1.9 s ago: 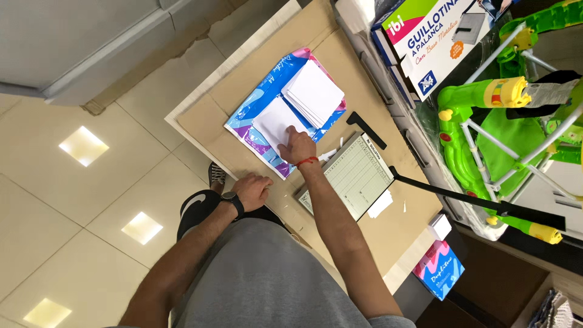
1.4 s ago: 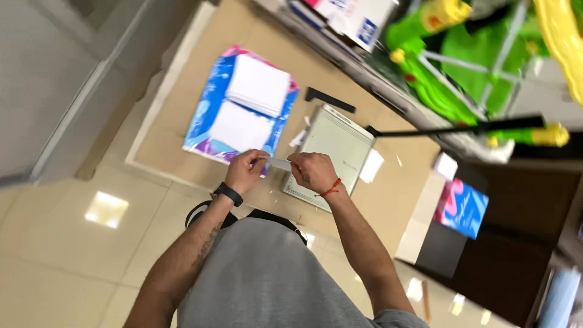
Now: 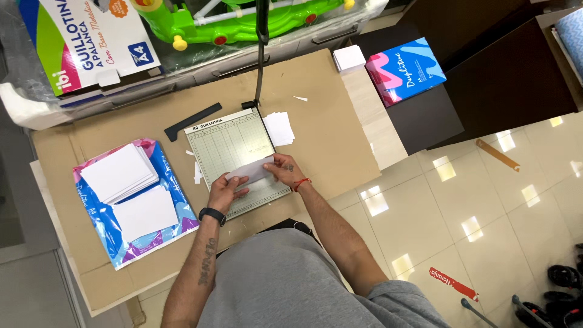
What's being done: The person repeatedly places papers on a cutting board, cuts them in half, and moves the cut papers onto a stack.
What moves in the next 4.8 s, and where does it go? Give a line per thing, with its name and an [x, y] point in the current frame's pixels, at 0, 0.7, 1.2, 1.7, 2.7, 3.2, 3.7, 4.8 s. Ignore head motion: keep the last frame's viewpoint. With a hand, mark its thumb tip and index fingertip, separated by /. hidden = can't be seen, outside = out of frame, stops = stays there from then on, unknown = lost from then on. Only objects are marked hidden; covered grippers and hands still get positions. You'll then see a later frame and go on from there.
black guillotine lever arm: [261, 41] [261, 41] [261, 41] [261, 41] [261, 41] [261, 41] [282, 154] [261, 53]
white paper sheets (first batch): [251, 172] [265, 162] [267, 131] [265, 129] [266, 129] [262, 126] [258, 126] [258, 132]
left hand: [237, 177]/[242, 172] [252, 167]/[253, 170] [259, 139]/[256, 125] [259, 139]/[257, 129] [262, 137]/[258, 128] stops
right hand: [264, 166]/[263, 161] [273, 151]/[274, 152] [272, 125]/[274, 128] [270, 123]/[272, 126] [270, 122]/[273, 126] outside [293, 191]/[301, 176] [250, 28]/[258, 9]

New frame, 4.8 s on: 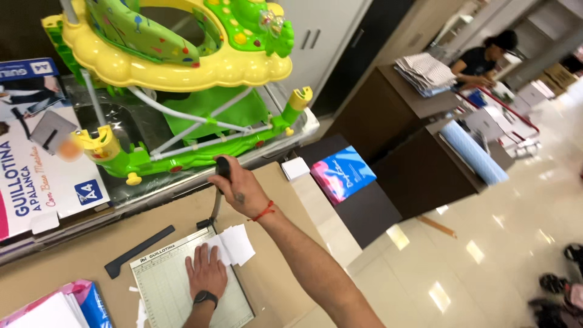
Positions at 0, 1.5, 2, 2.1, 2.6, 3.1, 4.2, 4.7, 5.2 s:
black guillotine lever arm: [220, 190] [209, 183] stops
white paper sheets (first batch): [217, 251] [234, 242] hidden hidden hidden hidden hidden hidden hidden
small stack of cut white papers: [239, 244] [228, 254] [253, 267] [271, 276] [299, 308] [200, 302] [190, 297] [190, 296] [259, 279]
left hand: [221, 259]/[216, 242] [232, 250]/[227, 231] [264, 262]/[254, 241] [279, 272]/[270, 250] [300, 306]/[285, 281] [181, 317]/[185, 309] [180, 308]/[183, 295] [183, 305]/[185, 294] [234, 283]/[226, 268]
right hand: [211, 177]/[216, 159] [249, 250]/[251, 253] [315, 287]/[320, 297] [315, 291]/[319, 301] [317, 301]/[317, 300] [220, 298]/[214, 295] [190, 300]/[186, 287] [195, 293]/[189, 290] [271, 278]/[271, 274]

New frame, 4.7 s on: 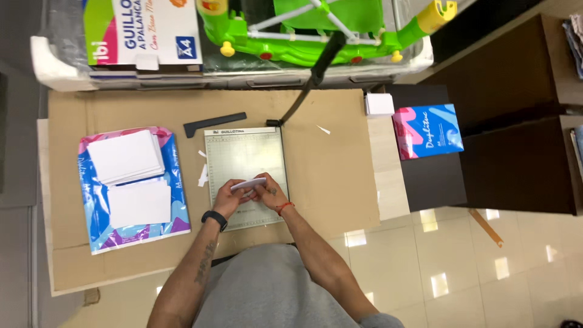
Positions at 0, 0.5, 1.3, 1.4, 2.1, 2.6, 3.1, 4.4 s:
small stack of cut white papers: [248, 184] [311, 196] [350, 187] stops
white paper sheets (second batch): [139, 203] [139, 203] [139, 203] [139, 203] [139, 203] [139, 206] [138, 204] [228, 215]
left hand: [244, 188]/[247, 180] [293, 190]/[288, 174] [286, 209]/[287, 203] [286, 211]/[287, 204] [179, 259]/[180, 250] [160, 265]/[163, 257] [165, 262]/[167, 254] [213, 217]/[216, 212]
right hand: [256, 183]/[252, 179] [321, 200]/[322, 197] [352, 193]/[361, 194] [354, 190]/[364, 192] [164, 226]/[159, 213] [165, 220]/[153, 204] [158, 225]/[149, 200] [247, 216]/[246, 208]

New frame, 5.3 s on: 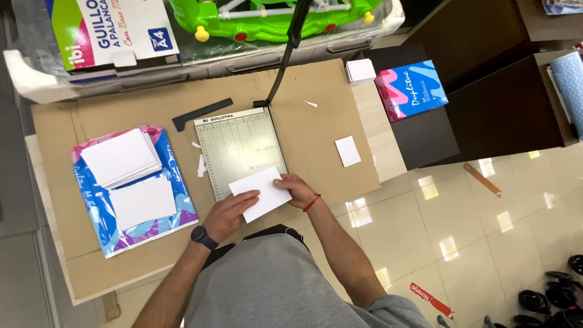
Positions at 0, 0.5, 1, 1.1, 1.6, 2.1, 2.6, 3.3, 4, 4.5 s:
black guillotine lever arm: [291, 44] [291, 44] [291, 44] [291, 44] [291, 44] [291, 44] [291, 44] [291, 44] [297, 143] [298, 155]
white paper sheets (second batch): [261, 192] [281, 147] [277, 133] [277, 133] [277, 133] [275, 134] [274, 135] [280, 131] stops
left hand: [241, 204]/[260, 200] [257, 171]/[263, 161] [271, 145]/[270, 135] [271, 145]/[269, 135] [272, 145]/[268, 135] [271, 145]/[267, 137] [272, 145]/[268, 137] [276, 142]/[275, 129] stops
right hand: [270, 181]/[267, 182] [287, 139]/[289, 140] [282, 125]/[282, 127] [282, 126]/[283, 128] [282, 125]/[283, 128] [282, 125]/[283, 128] [282, 125]/[283, 128] [338, 23]/[315, 21] [315, 178]/[316, 181] [312, 195]/[317, 193]

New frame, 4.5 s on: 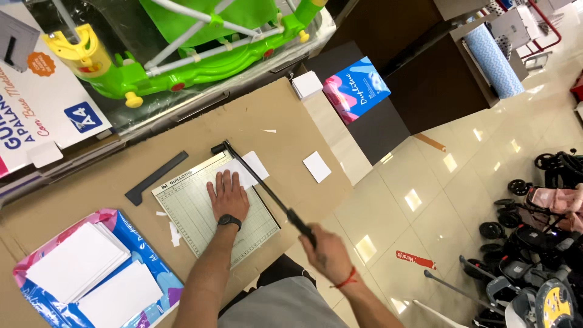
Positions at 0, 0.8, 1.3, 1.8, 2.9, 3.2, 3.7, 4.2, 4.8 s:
black guillotine lever arm: [273, 196] [244, 107] stops
white paper sheets (third batch): [120, 297] [120, 297] [120, 297] [120, 297] [120, 297] [120, 297] [111, 301] stops
left hand: [242, 186]/[236, 171] [246, 185]/[238, 168] [247, 188]/[241, 175] [247, 188]/[239, 173] outside/[186, 322] outside/[185, 323] outside/[184, 321] outside/[182, 322] outside/[179, 325]
right hand: [301, 237]/[304, 232] [242, 97]/[247, 87] [252, 182]/[253, 183] [278, 177]/[284, 178] [141, 317]/[122, 299] [140, 308]/[123, 288] [139, 299]/[116, 293] [137, 314]/[112, 296] [134, 314]/[111, 296]

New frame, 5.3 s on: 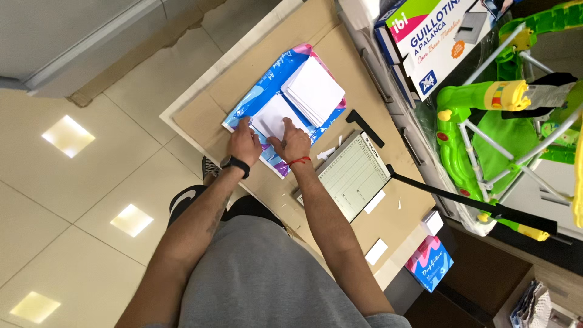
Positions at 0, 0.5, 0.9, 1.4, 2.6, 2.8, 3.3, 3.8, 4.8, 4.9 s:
white paper sheets (third batch): [276, 118] [276, 118] [277, 117] [275, 116] [340, 205] [341, 207] [341, 202] [345, 208] [374, 199] [375, 199]
left hand: [255, 136]/[249, 119] [259, 127]/[258, 121] [263, 129]/[264, 118] [260, 125]/[262, 116] [332, 196]/[340, 188] [335, 200]/[341, 197] [338, 200]/[342, 198] [336, 201]/[330, 202] [371, 204]/[377, 195] [371, 204]/[376, 194]
right hand: [269, 138]/[284, 120] [268, 128]/[285, 118] [263, 130]/[283, 118] [268, 130]/[280, 122] [345, 219]/[354, 214] [345, 215]/[350, 210] [346, 211]/[348, 207] [354, 221]/[354, 220] [379, 204]/[375, 205] [380, 204]/[376, 205]

